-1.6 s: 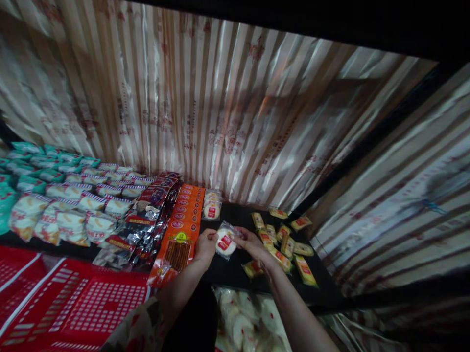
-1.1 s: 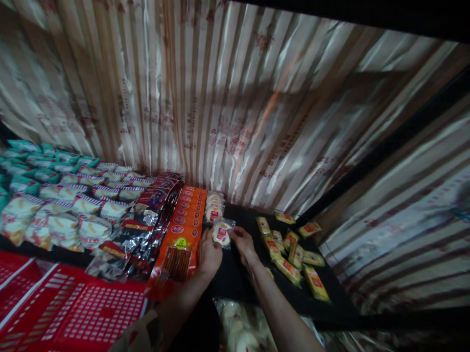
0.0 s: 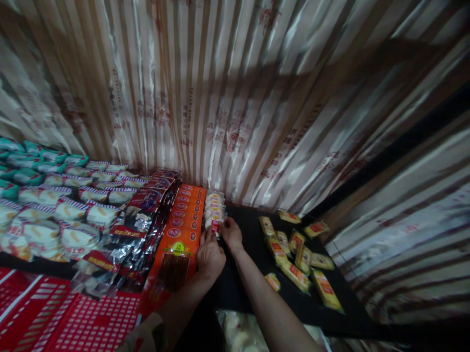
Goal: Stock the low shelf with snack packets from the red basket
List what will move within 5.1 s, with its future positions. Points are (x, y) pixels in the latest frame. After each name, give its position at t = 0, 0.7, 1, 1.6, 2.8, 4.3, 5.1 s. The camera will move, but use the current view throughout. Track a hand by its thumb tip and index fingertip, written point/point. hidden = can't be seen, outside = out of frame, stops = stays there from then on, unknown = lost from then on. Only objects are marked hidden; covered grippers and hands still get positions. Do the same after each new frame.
round white cake packet with red label: hidden hidden hidden outside (223, 250) (215, 238) (215, 238)
left hand: (215, 249)/(215, 233) (251, 332)/(261, 326) outside outside/(244, 327) (216, 266)/(212, 243) (225, 281)/(230, 264) outside
right hand: (220, 223)/(221, 220) (287, 321)/(278, 308) outside/(261, 346) outside (231, 246)/(229, 245) (247, 271)/(241, 260) outside

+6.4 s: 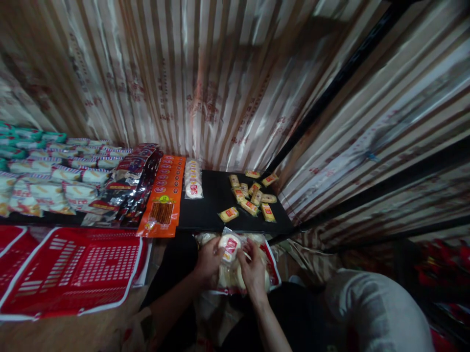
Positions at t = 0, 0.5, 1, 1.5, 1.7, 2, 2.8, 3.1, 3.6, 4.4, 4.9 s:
round white cake packet with red label: (229, 246) (216, 237) (197, 211) (194, 198) (194, 195) stops
round white cake packet with red label: hidden hidden hidden hidden hidden hidden hidden hidden hidden (229, 250) (227, 237)
left hand: (222, 249)/(225, 241) (212, 232)/(216, 225) (193, 225)/(198, 211) (194, 217)/(196, 205) (193, 214)/(195, 202) (193, 213)/(195, 201) (199, 219)/(203, 211) (217, 256)/(222, 249) (215, 261)/(217, 253) (223, 253)/(227, 256) (213, 243)/(221, 244)
right hand: (241, 249)/(246, 239) (219, 235)/(216, 227) (204, 211)/(204, 210) (203, 198)/(202, 198) (203, 196)/(202, 196) (202, 196)/(202, 193) (206, 209)/(204, 201) (226, 247)/(219, 240) (226, 262)/(221, 256) (240, 247)/(237, 249) (235, 245)/(234, 239)

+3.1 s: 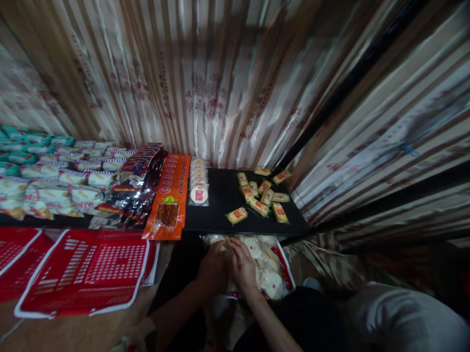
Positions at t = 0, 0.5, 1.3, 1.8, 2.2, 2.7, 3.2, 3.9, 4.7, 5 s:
round white cake packet with red label: hidden hidden (238, 254) (235, 241) (219, 229) (201, 206) (201, 202) (198, 202) stops
left hand: (225, 261)/(230, 253) (222, 265)/(225, 256) (231, 258)/(236, 261) (220, 248)/(229, 249) (205, 235)/(214, 229) (195, 210)/(199, 203) (197, 209)/(200, 199) (203, 219)/(209, 211) unknown
right hand: (234, 251)/(226, 243) (234, 266)/(229, 259) (249, 252)/(246, 254) (244, 251)/(243, 243) (227, 232)/(224, 230) (205, 210)/(207, 213) (207, 207)/(207, 204) (217, 229)/(212, 223) (244, 281)/(243, 268) (250, 283)/(245, 274)

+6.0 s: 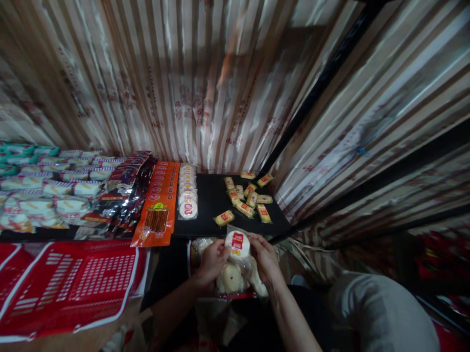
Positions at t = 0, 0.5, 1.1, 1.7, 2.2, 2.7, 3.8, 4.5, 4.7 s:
round white cake packet with red label: (237, 243) (227, 230) (200, 219) (189, 217) stops
round white cake packet with red label: hidden hidden hidden hidden hidden hidden hidden (214, 234) (218, 220)
left hand: (228, 248)/(230, 244) (218, 224)/(225, 221) (192, 213)/(195, 203) (188, 229)/(192, 219) (189, 224)/(192, 217) (191, 223)/(191, 214) (201, 271)/(206, 267) (207, 229)/(205, 228) (207, 221)/(206, 214)
right hand: (248, 238)/(247, 238) (237, 226)/(232, 221) (205, 222)/(203, 222) (196, 220)/(196, 220) (196, 218)/(198, 213) (196, 217)/(198, 210) (217, 262)/(212, 266) (222, 240)/(220, 235) (224, 226)/(223, 223)

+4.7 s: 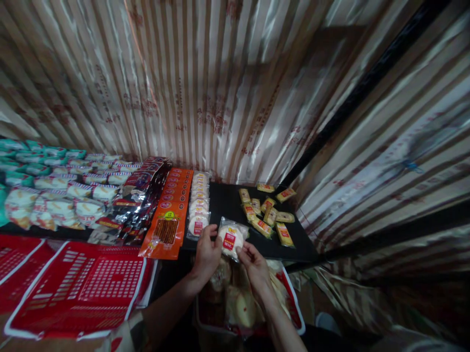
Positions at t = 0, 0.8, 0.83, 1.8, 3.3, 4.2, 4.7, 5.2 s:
round white cake packet with red label: (231, 240) (222, 185) (222, 184) (217, 181) stops
round white cake packet with red label: hidden hidden hidden hidden hidden (253, 262) (248, 259) (240, 216)
left hand: (218, 238)/(218, 230) (225, 189)/(228, 188) (225, 188)/(227, 188) unknown
right hand: (238, 248)/(236, 243) (227, 188)/(226, 189) (227, 188)/(225, 188) (227, 189)/(228, 183) (254, 283)/(251, 274) (267, 269)/(259, 264) (254, 265)/(249, 249) (245, 220)/(245, 218)

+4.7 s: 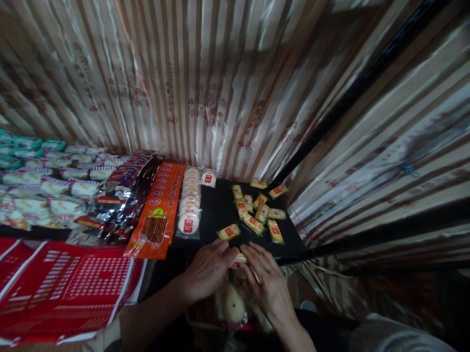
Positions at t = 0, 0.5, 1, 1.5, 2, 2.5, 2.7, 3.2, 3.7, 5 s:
round white cake packet with red label: (238, 259) (232, 214) (216, 189) (211, 181) (210, 180) (210, 181) stops
left hand: (229, 264)/(240, 259) (223, 225)/(227, 211) (221, 201)/(218, 193) (218, 191)/(215, 185) (217, 187)/(214, 183) unknown
right hand: (244, 266)/(239, 249) (236, 218)/(237, 216) (222, 193)/(221, 192) (217, 184)/(217, 185) (215, 181)/(219, 177) (215, 180)/(218, 175) (223, 187)/(223, 180) (256, 255)/(251, 244) (221, 280)/(215, 267) (235, 283)/(235, 273)

